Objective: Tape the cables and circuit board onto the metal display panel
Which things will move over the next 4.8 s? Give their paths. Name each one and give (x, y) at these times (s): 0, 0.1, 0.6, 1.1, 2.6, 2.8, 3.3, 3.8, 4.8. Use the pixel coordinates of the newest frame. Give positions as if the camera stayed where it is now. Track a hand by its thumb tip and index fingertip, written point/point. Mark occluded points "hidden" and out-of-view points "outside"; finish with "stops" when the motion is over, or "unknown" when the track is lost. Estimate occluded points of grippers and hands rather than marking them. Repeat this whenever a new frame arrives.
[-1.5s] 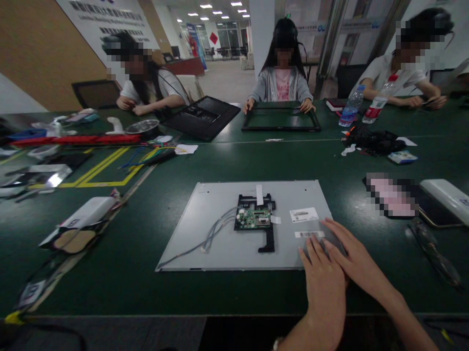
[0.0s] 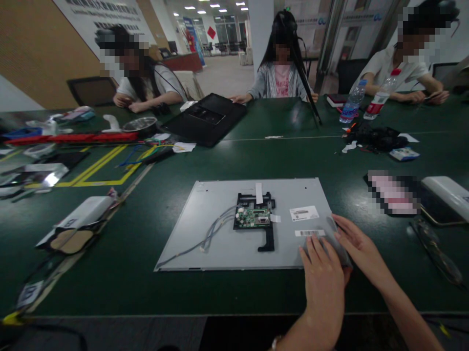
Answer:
gray metal display panel: (254, 221) (254, 221) (254, 221) (254, 221) (240, 221) (232, 220) (217, 217) (208, 216) (195, 216)
circuit board on black bracket with cables: (254, 215) (254, 215) (254, 215) (254, 215) (254, 215) (254, 215) (254, 215) (254, 215) (196, 207)
left hand: (346, 265)/(326, 239) (347, 266)/(325, 240) (346, 266)/(326, 239) (345, 265)/(325, 240) (318, 266)/(306, 243) (301, 257)/(296, 241) (276, 249)/(277, 234) (261, 245)/(264, 231) (209, 213)/(196, 195)
right hand: (337, 234)/(333, 217) (336, 234)/(333, 217) (337, 234)/(333, 217) (336, 234)/(333, 217) (316, 246)/(300, 228) (305, 247)/(290, 228) (283, 245)/(272, 226) (270, 244)/(262, 224) (252, 243)/(245, 222)

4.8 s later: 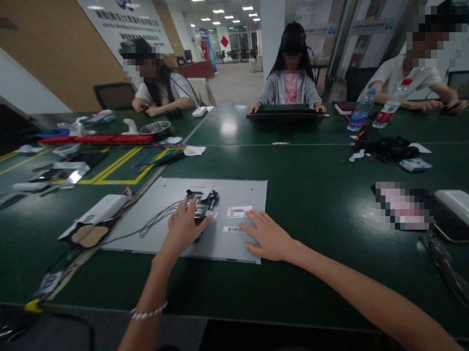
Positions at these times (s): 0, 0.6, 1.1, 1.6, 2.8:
circuit board on black bracket with cables: (196, 209) (188, 203) (171, 194) (168, 194) (165, 189)
small white piece of tape: (212, 214) (212, 214) (212, 214) (211, 206) (187, 206)
left hand: (208, 215)/(197, 197) (200, 211)/(187, 195) (189, 199)/(181, 186) (213, 206)/(211, 201) (186, 208)/(185, 200)

